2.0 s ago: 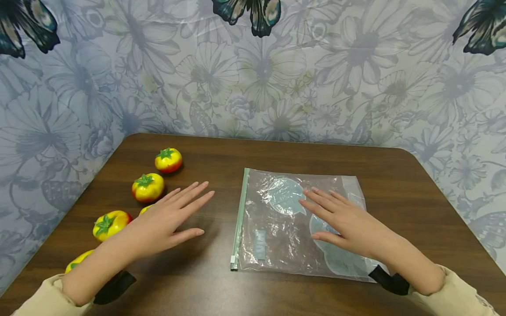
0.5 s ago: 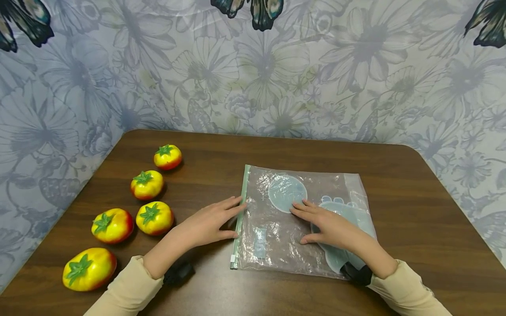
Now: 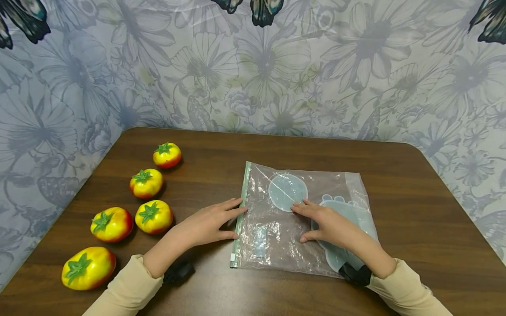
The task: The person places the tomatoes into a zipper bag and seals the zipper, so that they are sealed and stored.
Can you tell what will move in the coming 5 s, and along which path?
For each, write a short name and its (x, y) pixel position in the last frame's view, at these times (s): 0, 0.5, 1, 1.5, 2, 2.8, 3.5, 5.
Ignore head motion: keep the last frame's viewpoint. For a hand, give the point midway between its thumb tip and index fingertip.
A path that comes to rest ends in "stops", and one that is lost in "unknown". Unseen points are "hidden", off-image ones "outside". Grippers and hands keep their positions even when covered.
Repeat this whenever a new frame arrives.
left hand: (242, 224) (241, 223) (241, 219) (242, 199) (245, 178) (249, 185) (250, 201) (248, 207)
right hand: (295, 226) (296, 221) (297, 218) (298, 217) (298, 217) (299, 217) (299, 217) (249, 203)

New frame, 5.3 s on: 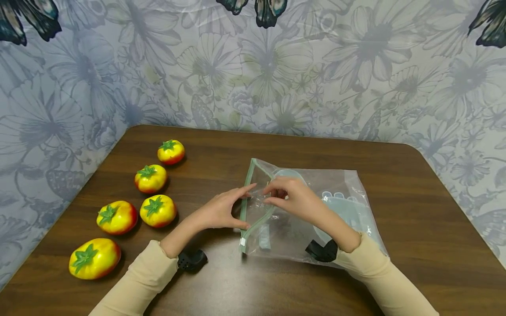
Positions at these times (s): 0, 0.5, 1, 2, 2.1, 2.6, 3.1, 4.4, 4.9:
right hand: (264, 201) (277, 198) (276, 203) (277, 209) (274, 214) (275, 209) (279, 206) (278, 194) (279, 198)

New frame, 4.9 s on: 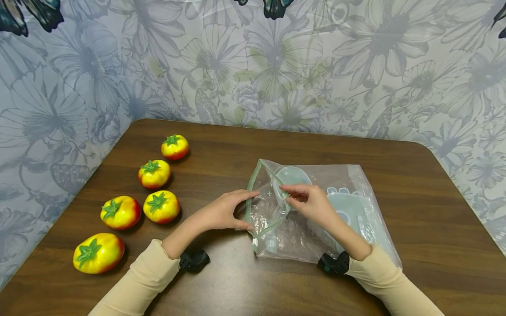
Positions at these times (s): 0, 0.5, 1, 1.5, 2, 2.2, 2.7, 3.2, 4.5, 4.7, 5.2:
yellow-red tomato: (162, 207) (162, 207) (162, 207) (162, 207) (162, 207) (163, 207) (166, 208) (174, 212) (214, 209) (220, 206) (246, 207)
left hand: (255, 211) (257, 210) (250, 203) (180, 190) (163, 205) (162, 205) (165, 209) (173, 212) (211, 209) (217, 207) (244, 208)

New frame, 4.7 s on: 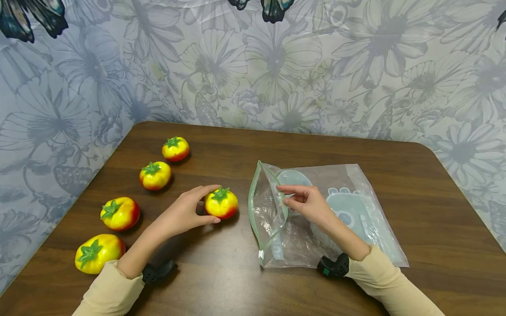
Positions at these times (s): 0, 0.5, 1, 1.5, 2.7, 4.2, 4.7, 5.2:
clear zipper bag: (317, 216) (318, 217) (320, 213) (324, 205) (331, 209) stops
yellow-red tomato: (221, 204) (247, 204) (263, 207) (270, 200) (280, 205) (293, 193) (298, 189) hidden
left hand: (218, 204) (245, 204) (261, 206) (262, 197) (275, 205) (283, 194) (288, 198) (291, 200)
right hand: (280, 196) (279, 197) (280, 194) (286, 188) (291, 190) (287, 185) stops

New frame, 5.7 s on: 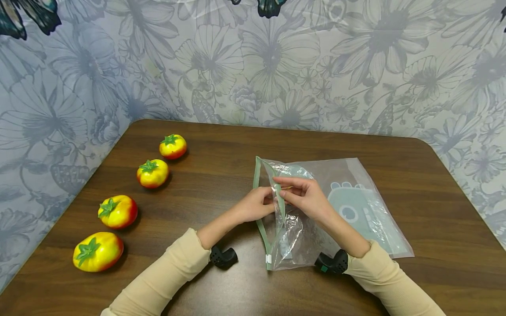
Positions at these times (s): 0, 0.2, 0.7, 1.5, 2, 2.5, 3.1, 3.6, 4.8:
yellow-red tomato: (98, 252) (98, 252) (98, 252) (98, 252) (98, 252) (97, 251) (107, 251) (132, 254) (182, 243)
left hand: (282, 203) (282, 203) (273, 200) (164, 215) (79, 242) (83, 247) (102, 251) (129, 253) (184, 240)

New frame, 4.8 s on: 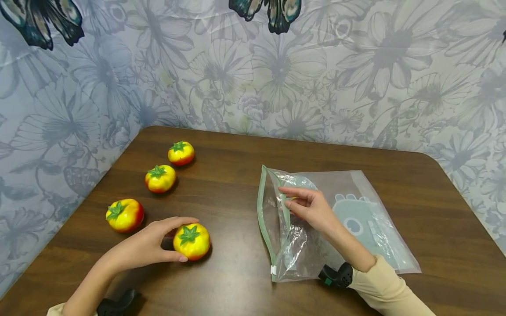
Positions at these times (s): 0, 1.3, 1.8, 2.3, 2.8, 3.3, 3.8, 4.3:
yellow-red tomato: (191, 241) (259, 212) (263, 215) (265, 216) (264, 218) (270, 217) (276, 212) (282, 212)
left hand: (191, 241) (258, 212) (263, 215) (265, 213) (252, 217) (260, 216) (265, 212) (268, 214)

